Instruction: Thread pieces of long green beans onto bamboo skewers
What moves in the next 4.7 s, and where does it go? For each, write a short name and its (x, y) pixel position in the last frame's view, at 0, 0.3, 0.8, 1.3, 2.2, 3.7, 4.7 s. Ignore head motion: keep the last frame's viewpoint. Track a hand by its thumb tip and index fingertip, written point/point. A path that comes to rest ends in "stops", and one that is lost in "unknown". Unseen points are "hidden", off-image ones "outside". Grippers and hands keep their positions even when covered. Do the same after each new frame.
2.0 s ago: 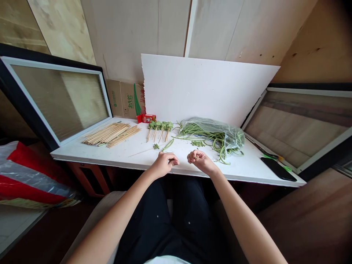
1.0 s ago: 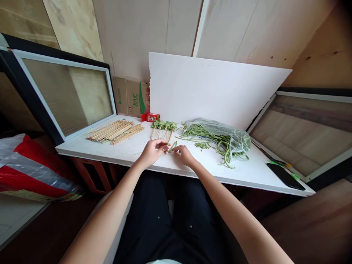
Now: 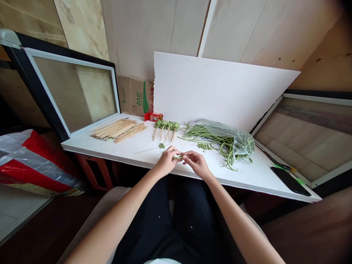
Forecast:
long green bean: (177, 156) (177, 152) (180, 152) (181, 152) (179, 151) (192, 153) (196, 153)
left hand: (182, 158)/(184, 155) (184, 159)/(182, 162) (180, 163)/(182, 167) (181, 163)/(183, 167) (186, 160)/(186, 161) (188, 162)/(187, 162) (182, 160)/(182, 165)
right hand: (184, 157)/(183, 156) (185, 159)/(183, 157) (190, 162)/(184, 164) (195, 158)/(193, 159) (181, 166)/(183, 167) (187, 161)/(186, 160) (200, 157)/(198, 157)

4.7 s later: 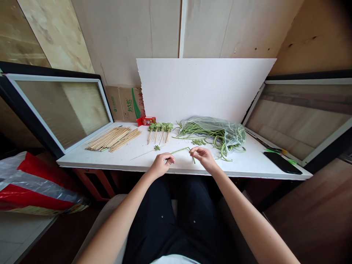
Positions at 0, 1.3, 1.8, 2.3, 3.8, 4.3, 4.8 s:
short green bean piece: (194, 159) (205, 157) stops
short green bean piece: hidden hidden (188, 157) (210, 154) stops
left hand: (175, 159)/(176, 163) (177, 163)/(179, 166) (175, 163)/(177, 167) (175, 162)/(182, 162) (176, 165)/(178, 170) (177, 166)/(179, 171) (177, 163)/(179, 167)
right hand: (191, 153)/(191, 154) (182, 162)/(179, 164) (186, 158)/(186, 160) (207, 152)/(208, 153) (181, 164)/(179, 166) (179, 165)/(180, 166) (178, 166)/(177, 166)

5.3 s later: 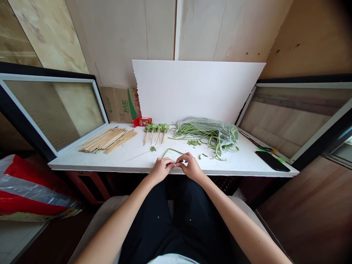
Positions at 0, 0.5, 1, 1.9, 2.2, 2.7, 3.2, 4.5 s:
left hand: (176, 164)/(176, 167) (175, 166)/(176, 170) (172, 160)/(175, 163) (174, 165)/(177, 158) (174, 164)/(175, 163) (175, 166)/(175, 171) (174, 165)/(176, 171) (174, 161)/(175, 164)
right hand: (178, 164)/(176, 164) (176, 166)/(176, 167) (200, 151)/(200, 153) (175, 164)/(174, 164) (177, 163)/(176, 163) (179, 166)/(176, 167) (178, 166)/(177, 167) (192, 149)/(192, 149)

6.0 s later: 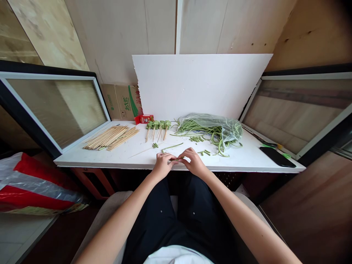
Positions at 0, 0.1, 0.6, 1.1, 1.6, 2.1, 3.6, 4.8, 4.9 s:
long green bean: (166, 149) (165, 149) (163, 150) (163, 149) (161, 151) (161, 151) (159, 156) (162, 153) (162, 153)
right hand: (179, 159)/(177, 159) (179, 159)/(177, 160) (179, 162)/(179, 163) (180, 156)/(180, 157) (179, 160)/(178, 161) (179, 159)/(180, 160) (208, 140)/(203, 144) (181, 161)/(178, 162) (180, 161)/(178, 162)

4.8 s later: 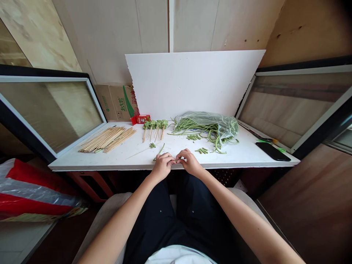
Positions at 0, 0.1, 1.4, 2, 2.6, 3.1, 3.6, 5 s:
long green bean: (159, 153) (159, 153) (157, 150) (157, 150) (151, 155) stops
left hand: (174, 160)/(177, 162) (174, 160)/(177, 163) (172, 157)/(173, 157) (171, 157)/(173, 158) (173, 160)/(175, 152) (174, 159)/(176, 158) (175, 158)/(176, 164) (173, 158)/(177, 158)
right hand: (178, 159)/(176, 161) (178, 160)/(176, 161) (207, 145)/(207, 148) (204, 143)/(202, 150) (179, 161)/(178, 155) (175, 159)/(175, 159) (179, 159)/(176, 161) (204, 143)/(203, 149)

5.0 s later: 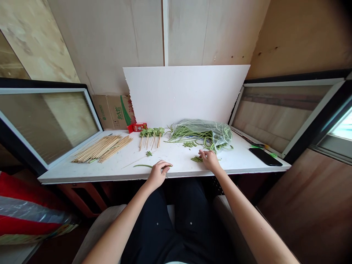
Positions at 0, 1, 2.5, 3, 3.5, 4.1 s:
long green bean: (147, 166) (148, 167) (141, 167) (164, 176) (167, 171) (170, 164)
left hand: (169, 166)/(173, 167) (168, 167)/(170, 167) (162, 159)/(165, 161) (166, 166)/(169, 157) (171, 168)/(170, 157) (172, 165)/(172, 168)
right hand: (200, 150)/(199, 156) (174, 165)/(173, 165) (200, 150)/(201, 152) (188, 155)/(188, 155) (172, 165)/(171, 164) (178, 159)/(178, 160)

